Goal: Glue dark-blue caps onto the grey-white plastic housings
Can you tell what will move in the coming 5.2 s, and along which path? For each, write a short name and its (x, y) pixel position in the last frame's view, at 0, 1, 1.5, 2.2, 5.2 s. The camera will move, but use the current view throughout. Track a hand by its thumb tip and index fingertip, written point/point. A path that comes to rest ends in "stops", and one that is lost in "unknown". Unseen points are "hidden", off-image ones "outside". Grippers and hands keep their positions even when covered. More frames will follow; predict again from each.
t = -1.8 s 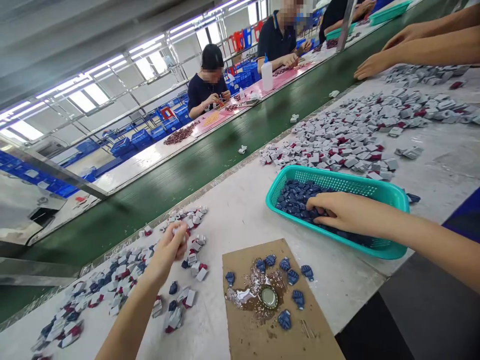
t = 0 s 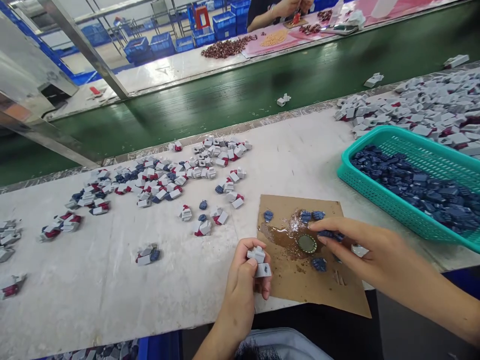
grey-white plastic housing: (259, 262) (281, 266) (280, 268) (284, 279) hidden
dark-blue cap: (327, 234) (315, 249) (307, 259) (298, 275) hidden
grey-white plastic housing: (203, 227) (203, 227) (203, 227) (203, 227) (182, 218)
left hand: (263, 255)/(265, 251) (291, 271)/(276, 249) (291, 277)/(278, 258) (299, 298)/(289, 268) unknown

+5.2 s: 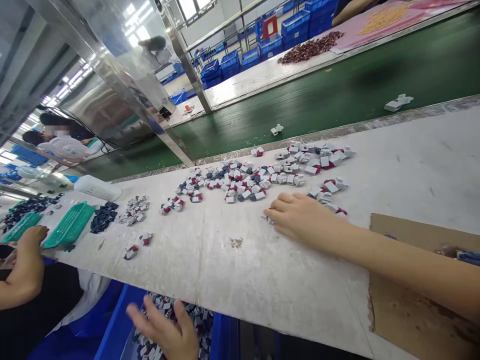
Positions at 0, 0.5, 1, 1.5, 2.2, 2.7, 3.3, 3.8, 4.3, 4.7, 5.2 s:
grey-white plastic housing: (270, 218) (274, 238) (257, 230) hidden hidden (332, 261) (386, 327) (395, 344) (381, 322) hidden hidden
grey-white plastic housing: (277, 130) (277, 130) (277, 130) (257, 124) (263, 118) outside outside outside outside (459, 332) hidden
dark-blue cap: hidden hidden hidden hidden hidden hidden (458, 292) (476, 325) (434, 322) (420, 329) hidden
right hand: (279, 224)/(271, 217) (296, 244)/(285, 226) unknown

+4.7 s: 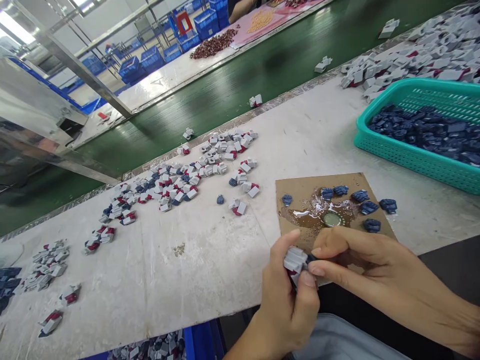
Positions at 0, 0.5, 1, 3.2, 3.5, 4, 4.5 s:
grey-white plastic housing: hidden hidden hidden (238, 237) (303, 240) (307, 253) (315, 259)
grey-white plastic housing: (295, 262) (312, 272) (289, 286) (175, 240) stops
dark-blue cap: (310, 260) hidden hidden (182, 242) stops
dark-blue cap: hidden hidden hidden (460, 147) (346, 221) (337, 224) (326, 254)
left hand: (304, 273)/(298, 241) (308, 274)/(323, 256) (283, 276)/(294, 242) (248, 235)/(237, 230) (317, 240)/(302, 238) (333, 262)/(305, 248) (334, 267)/(313, 252)
right hand: (308, 262)/(325, 271) (275, 199)/(269, 256) (246, 218)/(261, 271) (470, 146)/(463, 146) (354, 219)/(362, 228) (336, 217)/(347, 229) (318, 236)/(334, 251)

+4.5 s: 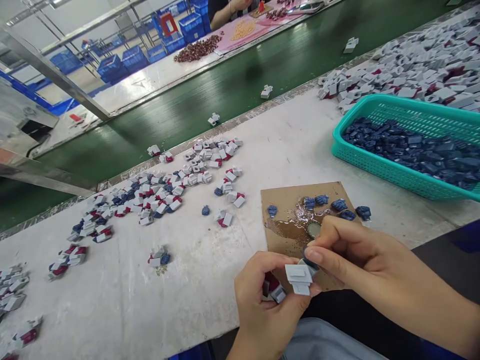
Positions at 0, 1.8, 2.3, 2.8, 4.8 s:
grey-white plastic housing: (299, 277) (193, 249) stops
dark-blue cap: (311, 263) (189, 261) stops
grey-white plastic housing: hidden (113, 168) (155, 189) (248, 237) (265, 269)
grey-white plastic housing: hidden hidden hidden (254, 284) (206, 245)
left hand: (318, 282)/(297, 269) (121, 170)/(106, 167) unknown

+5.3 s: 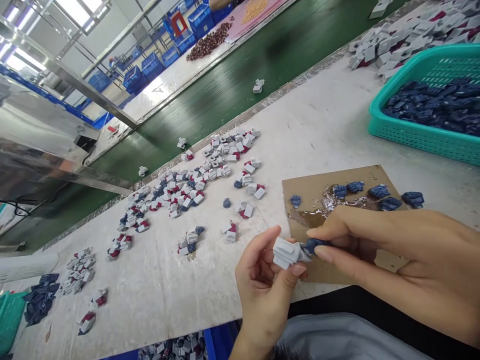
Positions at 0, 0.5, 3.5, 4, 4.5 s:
grey-white plastic housing: hidden hidden (180, 124) (266, 145) hidden
grey-white plastic housing: hidden hidden outside outside (254, 78)
left hand: (306, 256)/(278, 229) (300, 251)/(286, 240) (189, 125)/(182, 124) (281, 147)/(274, 142) (249, 97)/(245, 93)

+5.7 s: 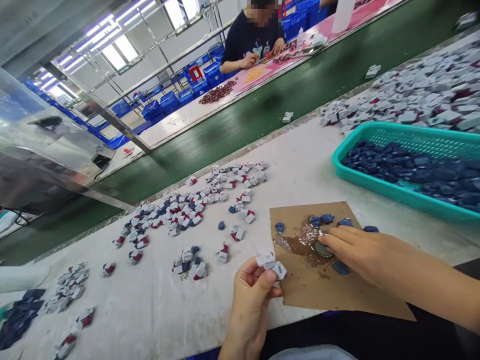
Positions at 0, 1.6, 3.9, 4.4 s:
dark-blue cap: (323, 238) (289, 287) hidden hidden
grey-white plastic housing: hidden hidden (205, 161) (206, 223)
left hand: (280, 268)/(273, 259) (292, 294)/(287, 260) (209, 151)/(206, 151) (212, 216)/(210, 218)
right hand: (345, 245)/(319, 250) (290, 285)/(295, 299) unknown

